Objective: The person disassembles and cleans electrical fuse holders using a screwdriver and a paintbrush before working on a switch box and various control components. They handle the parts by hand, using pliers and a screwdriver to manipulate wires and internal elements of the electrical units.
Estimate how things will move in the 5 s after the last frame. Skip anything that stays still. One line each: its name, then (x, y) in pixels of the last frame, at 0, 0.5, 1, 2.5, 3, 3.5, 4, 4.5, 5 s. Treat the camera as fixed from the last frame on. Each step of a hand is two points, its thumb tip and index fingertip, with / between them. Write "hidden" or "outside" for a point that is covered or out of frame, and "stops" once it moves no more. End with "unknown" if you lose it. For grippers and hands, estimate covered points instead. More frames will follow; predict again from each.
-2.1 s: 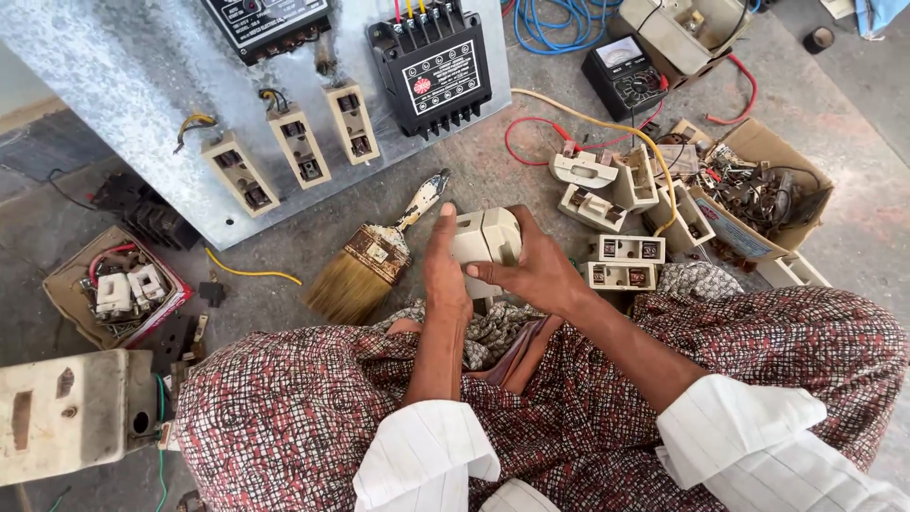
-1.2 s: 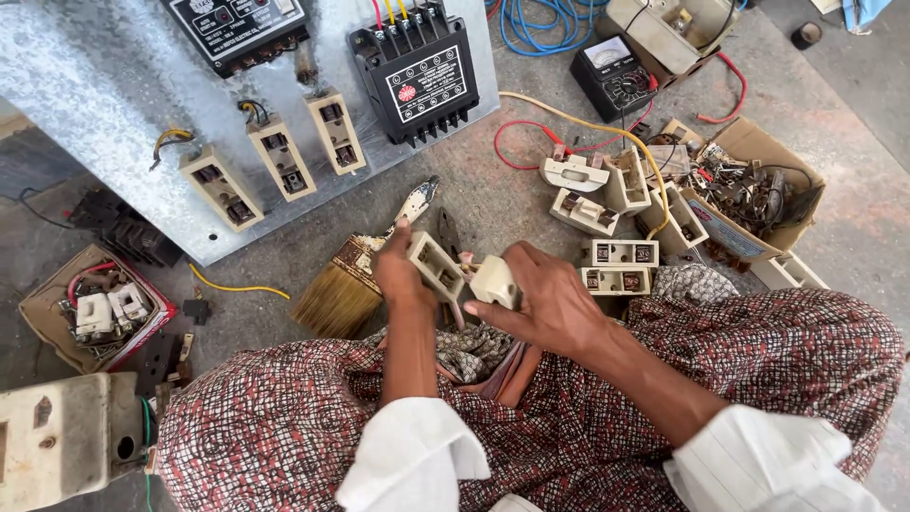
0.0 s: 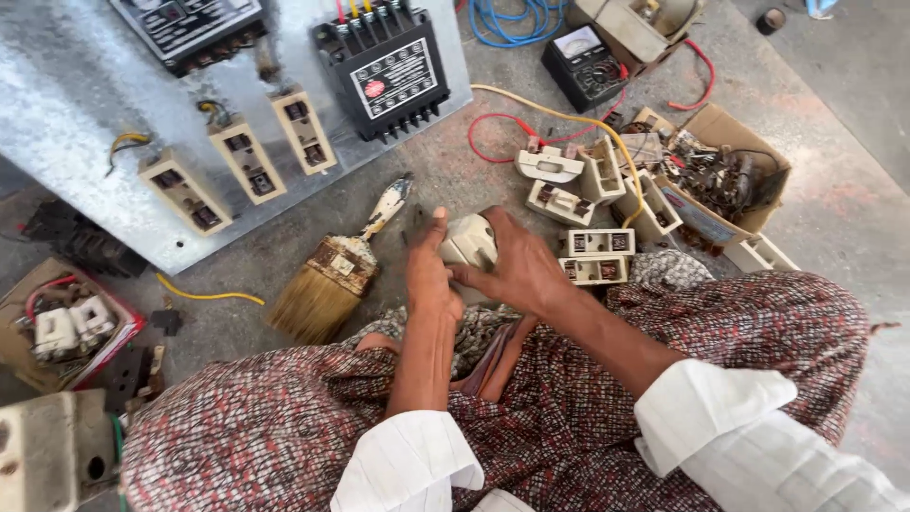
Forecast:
white porcelain fuse base: (455, 249) (472, 225) (487, 209) (471, 194) stops
white porcelain fuse carrier: (476, 239) (545, 208) (615, 205) (517, 229) (521, 225) (492, 256) (459, 258) (443, 269) (448, 282)
white porcelain fuse base: (600, 242) (600, 242) (600, 242) hidden (509, 241) (458, 255) (439, 261) (421, 259) (442, 250)
left hand: (438, 216)/(445, 217) (445, 178)/(455, 187) (460, 168)/(462, 173) (489, 266)/(491, 215) (491, 258)/(489, 212) (429, 238)/(459, 234) (422, 238)/(446, 235) (395, 228)/(428, 210) (418, 238)/(429, 223)
right hand: (456, 272)/(485, 228) (526, 238)/(557, 213) (609, 228)/(610, 191) (526, 253)/(532, 220) (525, 254)/(535, 214) (475, 286)/(486, 227) (447, 287)/(467, 229) (454, 301)/(452, 216) (451, 306)/(461, 230)

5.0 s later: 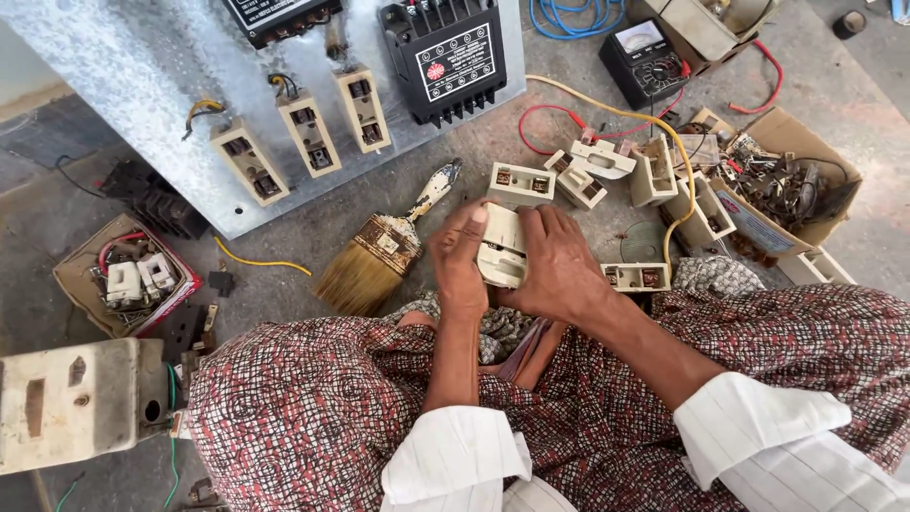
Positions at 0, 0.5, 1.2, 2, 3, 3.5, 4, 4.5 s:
white porcelain fuse carrier: (502, 263) (504, 268) (511, 262) (513, 255) (571, 218) (575, 216) stops
white porcelain fuse base: (500, 230) (501, 235) (496, 232) (504, 223) (572, 230) stops
white porcelain fuse carrier: (574, 181) (574, 181) (574, 181) (574, 181) (574, 181) (592, 165) (588, 143) (535, 152)
left hand: (480, 215)/(490, 203) (484, 221)/(483, 211) (497, 224)/(494, 212) (475, 220)/(474, 218) (572, 231)/(548, 209) (565, 237)/(536, 201) (517, 195)/(502, 147) (509, 204)/(506, 150)
right hand: (502, 287)/(521, 212) (507, 294)/(516, 209) (504, 292)/(518, 222) (547, 197)/(520, 204) (593, 193)/(589, 203) (594, 195)/(611, 169) (581, 157)/(591, 123) (543, 174)/(535, 134)

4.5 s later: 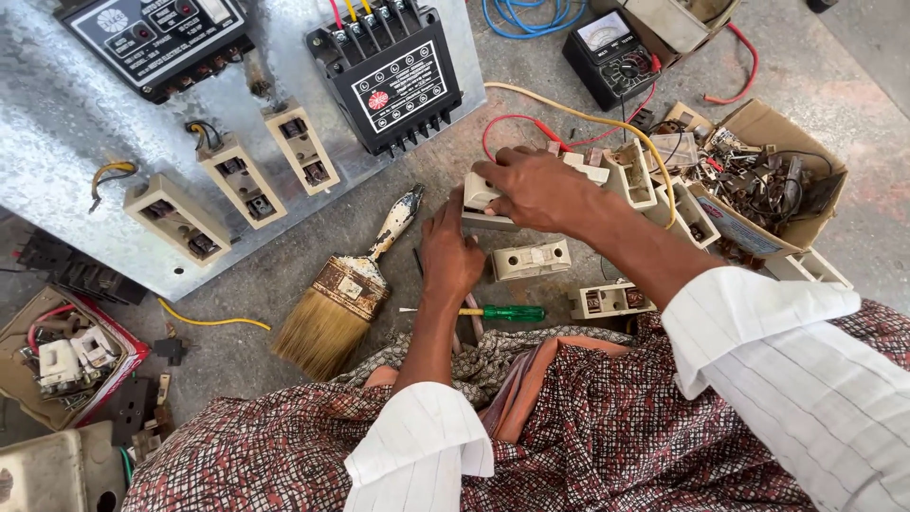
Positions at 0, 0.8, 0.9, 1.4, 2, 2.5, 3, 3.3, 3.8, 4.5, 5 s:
white porcelain fuse base: (486, 218) (487, 212) (489, 213) (490, 208) (500, 205) (493, 214) stops
white porcelain fuse carrier: (532, 257) (532, 257) (532, 257) (532, 257) (532, 257) (529, 253) (527, 248) (491, 235) (461, 246) stops
white porcelain fuse base: (533, 270) (533, 270) (533, 270) (533, 270) (533, 270) (520, 263) (507, 255) (499, 250) (465, 264) stops
white porcelain fuse base: (614, 300) (614, 300) (614, 300) (614, 300) (614, 300) (614, 300) (567, 283) (535, 254) (547, 253) (557, 255) (547, 259)
white porcelain fuse carrier: (586, 169) (586, 169) (586, 169) (586, 169) (586, 169) (586, 169) (586, 169) (586, 169) (561, 180) (604, 209) (561, 224)
left hand: (468, 241)/(458, 186) (476, 179)/(469, 184) (476, 182)/(466, 182) (476, 183)/(461, 177) (487, 183)/(459, 169) (544, 221)/(526, 181) (500, 266)/(531, 241) (467, 261)/(504, 223) (522, 289)/(528, 248) (500, 276)/(521, 231) (506, 282)/(517, 208)
right hand: (497, 213)/(484, 171) (493, 227)/(490, 183) (487, 224)/(488, 181) (489, 226)/(484, 176) (513, 182)/(520, 196) (548, 220)/(547, 211) (585, 302)/(568, 264) (541, 251)/(549, 218) (573, 213)/(578, 172) (590, 211)/(570, 182) (558, 259)/(567, 205)

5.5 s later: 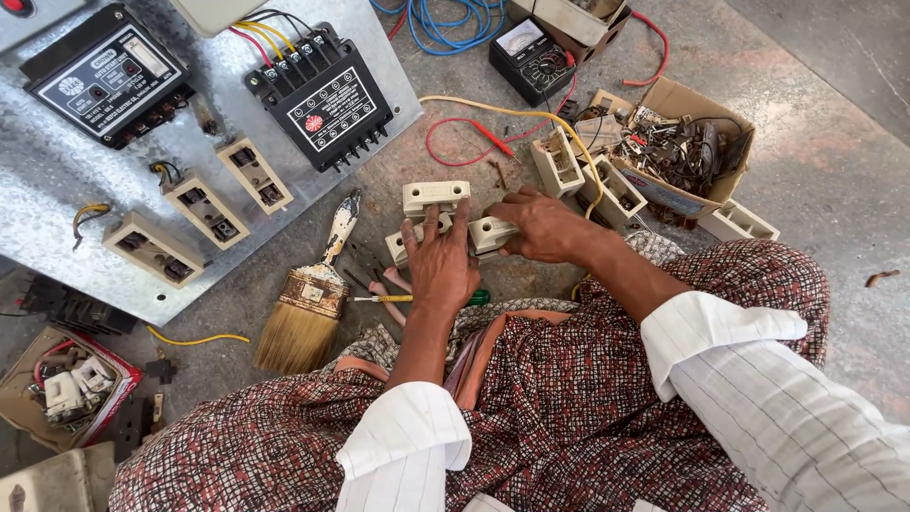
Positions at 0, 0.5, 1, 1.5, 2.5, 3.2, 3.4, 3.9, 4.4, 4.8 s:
white porcelain fuse base: (491, 249) (493, 250) (491, 241) (497, 246) hidden hidden (496, 248) (492, 257) (479, 272) (478, 264)
white porcelain fuse carrier: (493, 232) (496, 236) (491, 229) (495, 234) (498, 239) (494, 233) (495, 236) (509, 233) (509, 260) (508, 255)
left hand: (466, 261)/(461, 199) (474, 265)/(473, 219) (467, 256)/(469, 222) (477, 255)/(473, 221) (477, 252)/(476, 224) (483, 255)/(475, 221) (484, 270)/(479, 217) (473, 271)/(459, 257) (445, 230)/(470, 225) (446, 219)/(462, 215)
right hand: (504, 258)/(489, 218) (507, 259)/(493, 225) (493, 259)/(492, 214) (496, 263)/(491, 218) (500, 264)/(494, 215) (500, 258)/(493, 215) (495, 263)/(498, 224) (497, 225)/(501, 225) (499, 207)/(468, 235) (492, 200)/(458, 224)

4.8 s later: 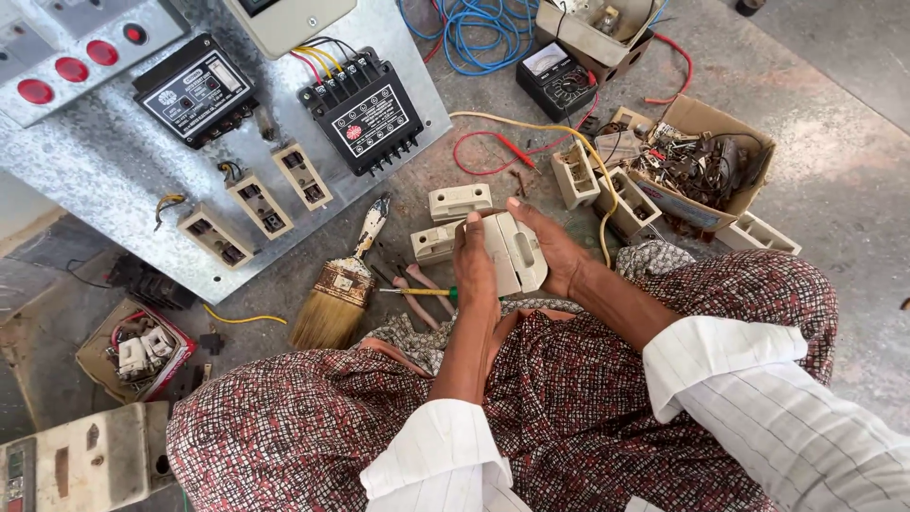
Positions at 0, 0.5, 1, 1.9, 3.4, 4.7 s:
white porcelain fuse base: (461, 209) (461, 209) (461, 209) (474, 197) (486, 183) (482, 196)
white porcelain fuse carrier: (437, 239) (437, 239) (467, 227) (494, 208) (502, 193) (496, 205)
white porcelain fuse base: (437, 253) (437, 253) (470, 238) (496, 217) (505, 201) (499, 214)
white porcelain fuse carrier: (459, 198) (459, 198) (459, 198) (472, 186) (483, 176) (478, 187)
white porcelain fuse base: (496, 257) (516, 240) (511, 255) (500, 246) (520, 215) (517, 231)
white porcelain fuse carrier: (525, 250) (518, 228) (514, 243) (502, 234) (521, 207) (519, 218)
left hand: (470, 216)/(485, 215) (453, 277)/(422, 226) (453, 255)/(441, 219) (457, 182)/(435, 177) (515, 208)/(460, 205) (470, 280)/(474, 261)
right hand: (512, 199)/(480, 222) (517, 254)/(529, 220) (539, 268)/(528, 228) (508, 260)/(525, 188) (515, 223)/(528, 171) (486, 265)/(480, 253)

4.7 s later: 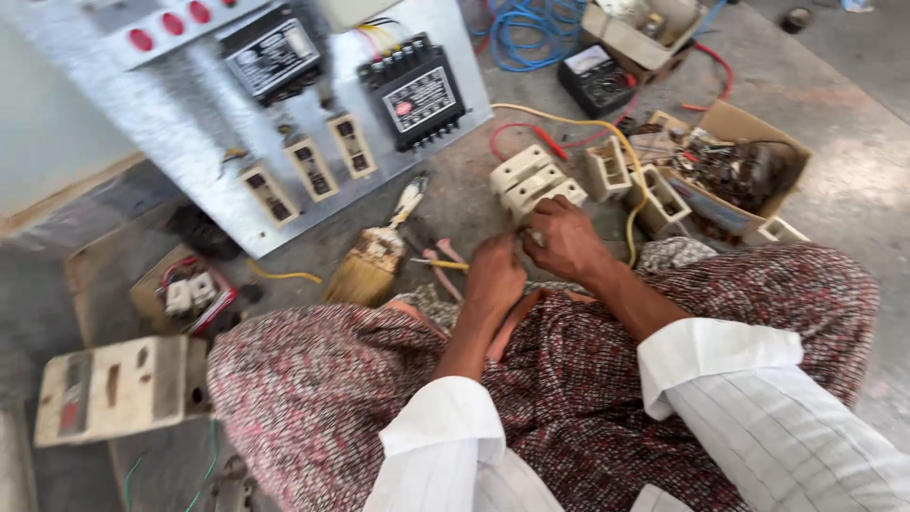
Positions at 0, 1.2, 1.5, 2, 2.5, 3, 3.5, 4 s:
worn wide paintbrush: (377, 249) (397, 248) (390, 245) (393, 241) (387, 242) (391, 242) (391, 237) (378, 233)
green-handled screwdriver: (452, 265) (462, 265) (525, 258) (533, 251) (494, 241) (506, 244) (508, 241) (533, 241)
pink-handled pliers: (438, 257) (456, 251) (460, 244) (467, 234) (461, 236) (467, 240) (465, 231) (480, 216)
left hand: (510, 256)/(516, 239) (440, 266)/(413, 250) (428, 281)/(410, 251) (418, 284)/(415, 249) (429, 280)/(406, 248) (439, 278)/(413, 248) (412, 272)/(363, 240) (366, 262)/(342, 222)
right hand: (528, 242)/(524, 230) (465, 278)/(469, 245) (480, 266)/(478, 235) (489, 256)/(489, 227) (484, 257)/(481, 229) (493, 260)/(483, 231) (459, 276)/(461, 258) (483, 234)/(485, 226)

